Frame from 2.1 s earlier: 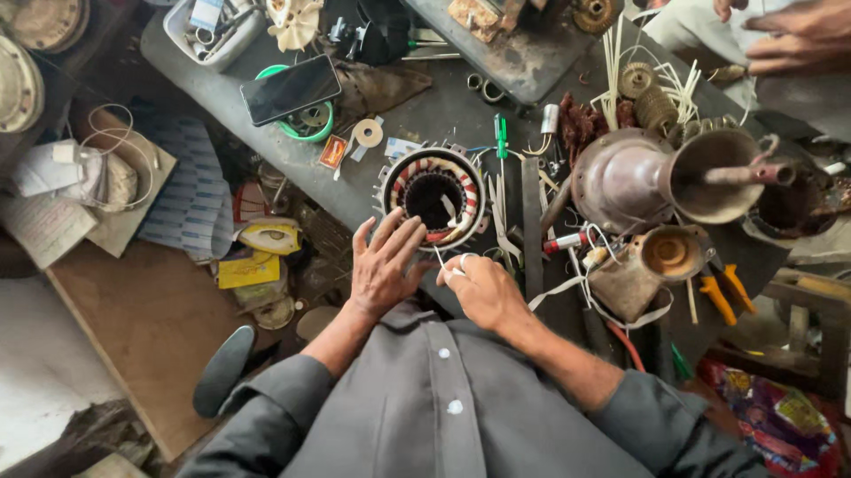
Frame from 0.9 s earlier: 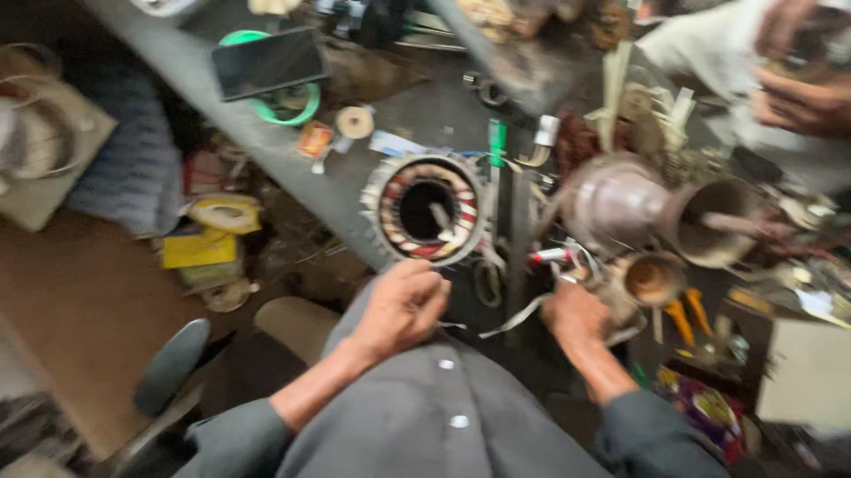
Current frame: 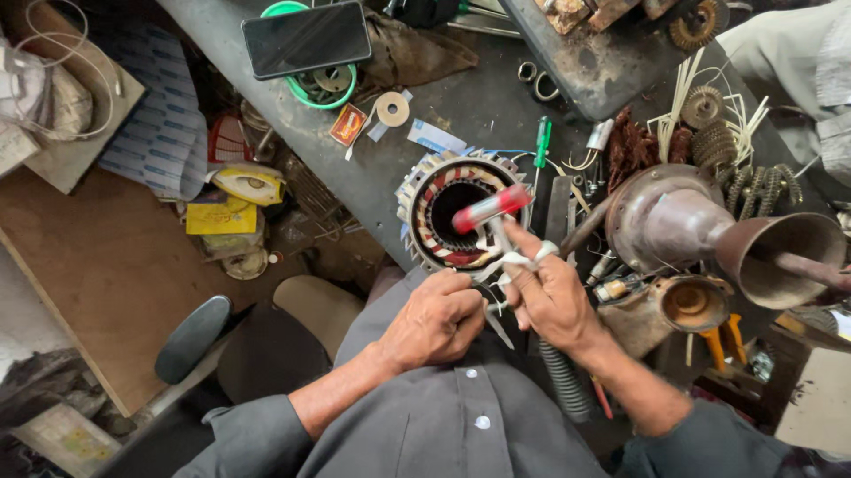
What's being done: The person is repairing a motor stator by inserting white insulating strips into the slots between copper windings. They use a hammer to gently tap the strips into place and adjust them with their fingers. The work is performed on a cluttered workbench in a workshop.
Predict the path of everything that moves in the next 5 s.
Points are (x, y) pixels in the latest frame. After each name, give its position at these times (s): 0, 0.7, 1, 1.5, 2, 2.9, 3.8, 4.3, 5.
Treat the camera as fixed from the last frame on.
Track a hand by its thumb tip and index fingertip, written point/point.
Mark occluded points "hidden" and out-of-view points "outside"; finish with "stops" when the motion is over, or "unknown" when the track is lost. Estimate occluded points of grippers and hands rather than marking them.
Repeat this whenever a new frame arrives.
small red-headed hammer: (500, 231) (491, 211) (497, 212) (502, 215) (502, 211) (491, 218) (483, 223) (479, 242) (445, 250)
long white insulating strip: (489, 272) (484, 253) (492, 254) (494, 257) (498, 263) (488, 268) (485, 267) (486, 274) (467, 275)
right hand: (509, 270)/(498, 231) (510, 259)/(487, 221) (510, 254)/(491, 216) (514, 254)/(495, 216) (525, 246)/(497, 212) (522, 238)/(492, 208) (508, 247)/(485, 218) (500, 263)/(484, 231) (485, 281)/(456, 245)

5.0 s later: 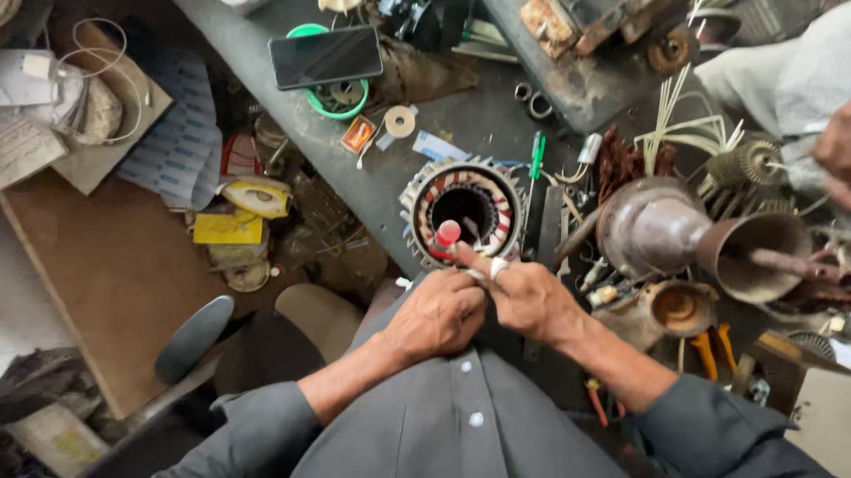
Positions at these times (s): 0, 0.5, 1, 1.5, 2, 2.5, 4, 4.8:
small red-headed hammer: (452, 246) (601, 294) (567, 292) stops
long white insulating strip: (472, 275) (518, 325) (468, 287) (468, 225) (492, 229) (475, 304) (474, 300) (467, 302)
long flat metal file: (548, 239) (548, 239) (548, 239) (548, 239) (553, 254) (559, 269) (613, 185) (539, 302)
motor stator with copper windings: (463, 212) (470, 217) (470, 210) (466, 205) (483, 211) (472, 230) (474, 218) (482, 204)
left hand: (480, 318)/(471, 317) (485, 319)/(464, 323) (466, 353)/(476, 347) (456, 257)/(454, 246) (474, 247)/(490, 225) (467, 248)/(473, 234) (475, 220)/(468, 216) (473, 214)/(466, 207)
right hand: (489, 281)/(462, 245) (596, 327)/(599, 292) (457, 271)/(448, 274) (479, 179)/(482, 178) (479, 222)/(486, 227) (547, 257)/(570, 251) (522, 233)/(525, 254) (466, 253)/(476, 275)

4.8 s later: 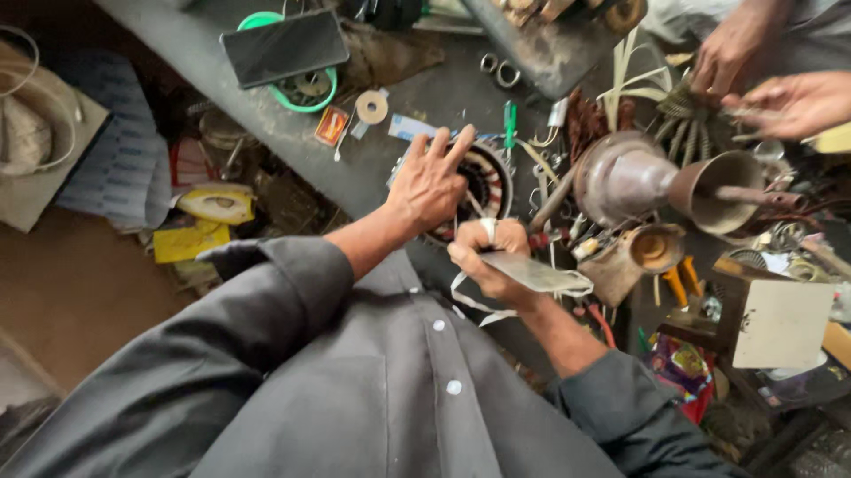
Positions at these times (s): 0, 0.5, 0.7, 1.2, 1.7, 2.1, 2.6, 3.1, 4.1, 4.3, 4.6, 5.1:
long white insulating strip: (459, 285) (459, 273) (459, 273) (463, 272) (467, 271) (473, 271) (465, 265) (461, 270) (464, 283) (448, 287) (465, 291) (438, 293)
long flat metal file: (532, 274) (601, 307) (536, 213) (502, 218) (660, 230) (546, 207) stops
motor stator with copper windings: (459, 190) (458, 186) (454, 183) (450, 189) (461, 203) (477, 202) (477, 184) stops
left hand: (453, 199)/(444, 194) (457, 199)/(450, 193) (458, 196)/(452, 190) (457, 202)/(451, 193) (458, 198)/(454, 191) (472, 226)/(472, 220) (448, 263)/(465, 223) (439, 255)/(431, 222) (460, 279)/(455, 285) (438, 259)/(446, 269) (449, 265)/(455, 269) (434, 271)/(437, 281)
right hand: (458, 236)/(470, 256) (485, 227)/(487, 254) (505, 202)/(499, 226) (479, 196)/(478, 227) (561, 218)/(558, 239) (496, 234)/(509, 204) (475, 270)/(472, 269) (465, 286)/(462, 282) (472, 268)/(468, 265) (450, 296)/(453, 294) (470, 303)/(469, 305) (469, 289)/(465, 268)

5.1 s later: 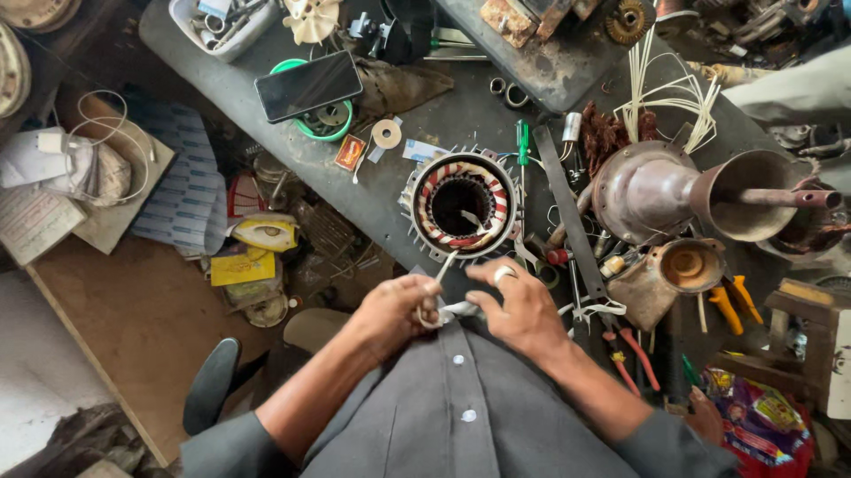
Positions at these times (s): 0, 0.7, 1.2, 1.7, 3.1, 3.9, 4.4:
long white insulating strip: (439, 299) (444, 298) (490, 295) (503, 305) (475, 319) (474, 308) (478, 303)
motor stator with copper windings: (463, 203) (454, 210) (443, 186) (445, 197) (443, 211) stops
left hand: (434, 277)/(439, 287) (437, 273)/(439, 285) (452, 277)/(452, 232) (451, 262)/(450, 241) (457, 287)/(465, 295) (465, 287)/(467, 298) (466, 290)/(467, 297)
right hand: (469, 295)/(466, 275) (476, 272)/(469, 268) (507, 317)/(498, 309) (506, 293)/(504, 284) (468, 334)/(480, 322) (483, 312)/(482, 314) (487, 305)/(483, 312)

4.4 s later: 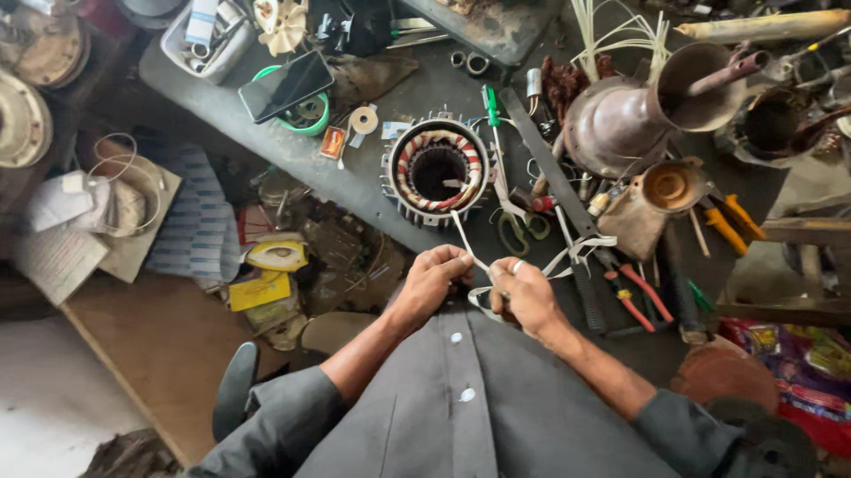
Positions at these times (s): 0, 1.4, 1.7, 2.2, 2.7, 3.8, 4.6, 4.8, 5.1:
long white insulating strip: (481, 270) (447, 278) (444, 281) (446, 275) (469, 265) (450, 261) (445, 255) stops
left hand: (467, 257)/(469, 265) (442, 274)/(421, 263) (440, 285)/(419, 271) (449, 281)/(425, 254) (445, 247)/(456, 252) (439, 240)/(420, 237) (452, 265)/(428, 254) stops
right hand: (491, 271)/(488, 278) (500, 225)/(496, 223) (448, 267)/(449, 271) (458, 268)/(449, 268) (472, 257)/(466, 258) (453, 253)/(459, 255) (455, 243)/(452, 240) stops

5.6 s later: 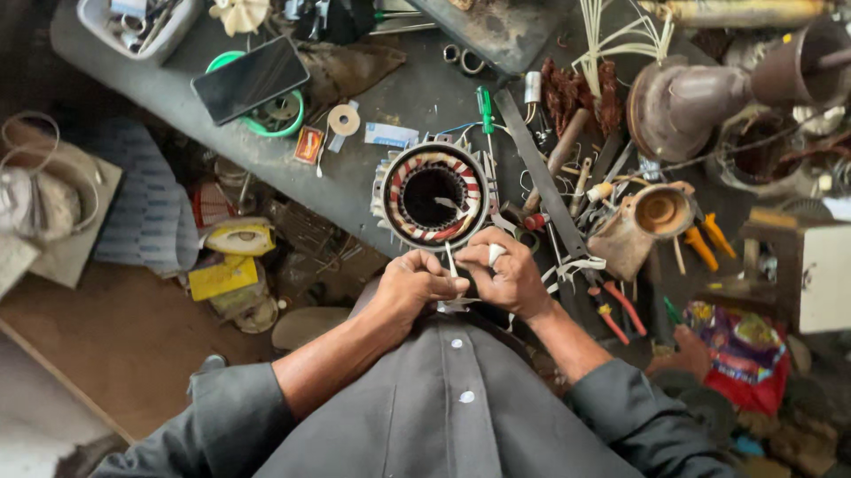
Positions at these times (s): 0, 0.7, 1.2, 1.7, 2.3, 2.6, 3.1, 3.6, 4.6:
long white insulating strip: (453, 272) (468, 276) (464, 272) (457, 280) (434, 234) (438, 233) (455, 256) (456, 248) (443, 238)
left hand: (461, 283)/(436, 270) (474, 279)/(444, 279) (471, 274)/(449, 277) (447, 265)/(432, 267) (442, 231)/(425, 215) (446, 228)/(434, 228) (450, 256)/(461, 263) (459, 261)/(457, 249) (442, 234)/(445, 218)
right hand: (465, 265)/(462, 257) (472, 261)/(468, 262) (472, 268)/(463, 258) (471, 248)/(453, 246) (446, 220)/(449, 220) (448, 220)/(444, 216) (453, 250)/(451, 234) (461, 235)/(454, 228) (448, 229)/(446, 223)

